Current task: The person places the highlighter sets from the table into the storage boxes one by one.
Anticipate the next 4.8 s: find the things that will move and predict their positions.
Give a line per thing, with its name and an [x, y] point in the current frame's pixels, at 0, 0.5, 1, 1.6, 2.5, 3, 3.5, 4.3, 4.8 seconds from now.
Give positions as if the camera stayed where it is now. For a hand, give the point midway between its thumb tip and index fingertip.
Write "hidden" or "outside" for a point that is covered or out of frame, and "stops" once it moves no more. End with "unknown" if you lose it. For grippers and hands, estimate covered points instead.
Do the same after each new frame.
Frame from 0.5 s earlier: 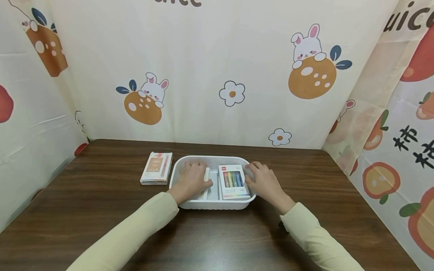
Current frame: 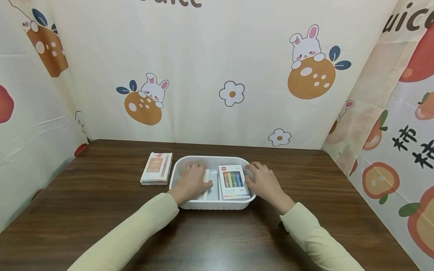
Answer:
left hand: [207, 178] [208, 178] [207, 176] [205, 168] [186, 157] [171, 154] [164, 158] [167, 164] [167, 165]

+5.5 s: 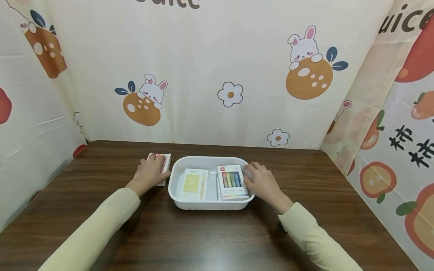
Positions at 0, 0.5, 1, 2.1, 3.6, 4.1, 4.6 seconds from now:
pink and white highlighter box: [155, 169] [153, 167] [152, 161] [163, 157] [193, 173] [195, 178] [194, 181]
left hand: [165, 166] [162, 163] [161, 157] [173, 154] [204, 173] [205, 178] [205, 180]

